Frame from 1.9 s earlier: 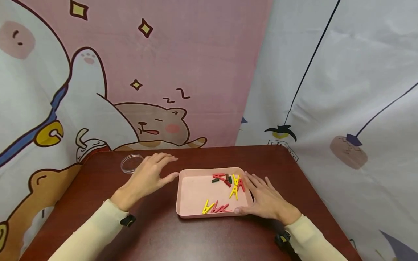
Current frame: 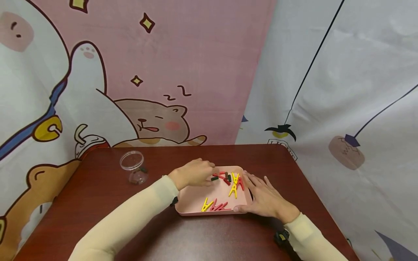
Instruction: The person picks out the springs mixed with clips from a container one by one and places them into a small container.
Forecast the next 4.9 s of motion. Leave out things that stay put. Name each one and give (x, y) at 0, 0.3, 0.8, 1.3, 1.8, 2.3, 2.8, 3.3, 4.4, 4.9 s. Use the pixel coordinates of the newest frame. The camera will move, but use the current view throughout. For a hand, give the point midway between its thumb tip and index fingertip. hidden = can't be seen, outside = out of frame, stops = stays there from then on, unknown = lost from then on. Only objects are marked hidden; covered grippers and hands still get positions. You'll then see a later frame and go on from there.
small green spring: (214, 179) (214, 179) (216, 180) (216, 182) (216, 182) (215, 182) (214, 182) (211, 180) (192, 175) (181, 174)
left hand: (220, 181) (221, 182) (221, 184) (222, 186) (222, 186) (221, 186) (219, 185) (217, 183) (198, 177) (186, 175)

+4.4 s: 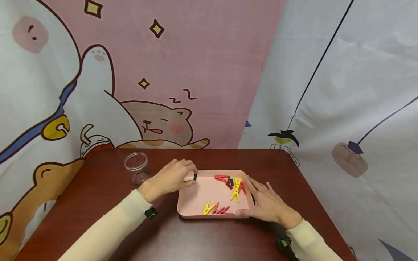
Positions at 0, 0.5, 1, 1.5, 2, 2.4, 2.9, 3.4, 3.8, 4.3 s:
small green spring: (195, 177) (184, 176) (180, 174) (176, 170) (171, 165) (166, 163) (155, 157) (146, 155) (142, 155) (138, 157)
left hand: (201, 179) (189, 177) (185, 176) (181, 172) (176, 167) (171, 164) (161, 158) (151, 156) (147, 157) (143, 158)

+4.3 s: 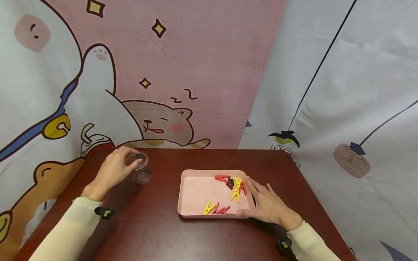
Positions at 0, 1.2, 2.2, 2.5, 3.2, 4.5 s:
small green spring: (139, 157) hidden hidden hidden (136, 179) (136, 179)
left hand: (143, 158) (148, 153) (187, 157) (199, 162) (224, 172) (239, 184)

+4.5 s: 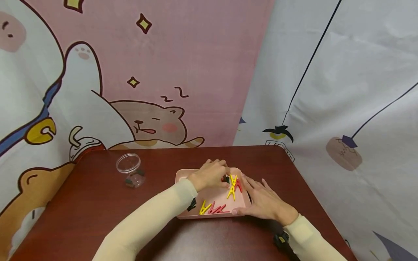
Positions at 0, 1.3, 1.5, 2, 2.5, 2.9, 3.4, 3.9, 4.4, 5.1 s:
small green spring: (224, 178) hidden hidden (222, 180) (221, 180) (218, 179) (211, 176) (200, 174) (190, 172) (169, 168)
left hand: (234, 182) (230, 184) (230, 184) (229, 184) (226, 183) (223, 182) (216, 178) (206, 176) (195, 173) (175, 168)

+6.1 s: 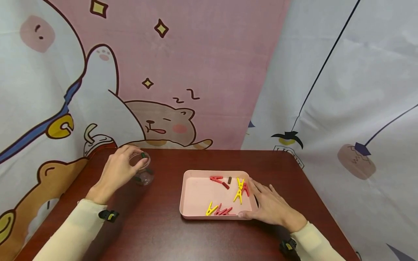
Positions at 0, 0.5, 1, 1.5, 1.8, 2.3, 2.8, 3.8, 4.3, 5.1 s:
left hand: (147, 157) (144, 159) (145, 155) (146, 155) (148, 155) (155, 157) (168, 159) (203, 168) (219, 175) (228, 181)

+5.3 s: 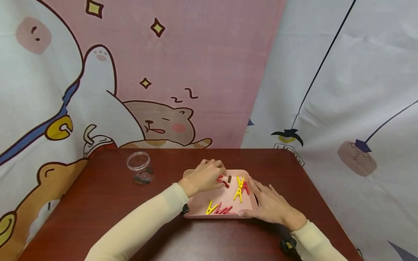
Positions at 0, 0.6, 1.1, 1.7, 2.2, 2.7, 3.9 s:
small red spring: (226, 185) (226, 185) (226, 185) (225, 181) (224, 178) (221, 176) (200, 174)
left hand: (230, 181) (232, 185) (230, 184) (228, 181) (227, 178) (227, 177) (207, 177)

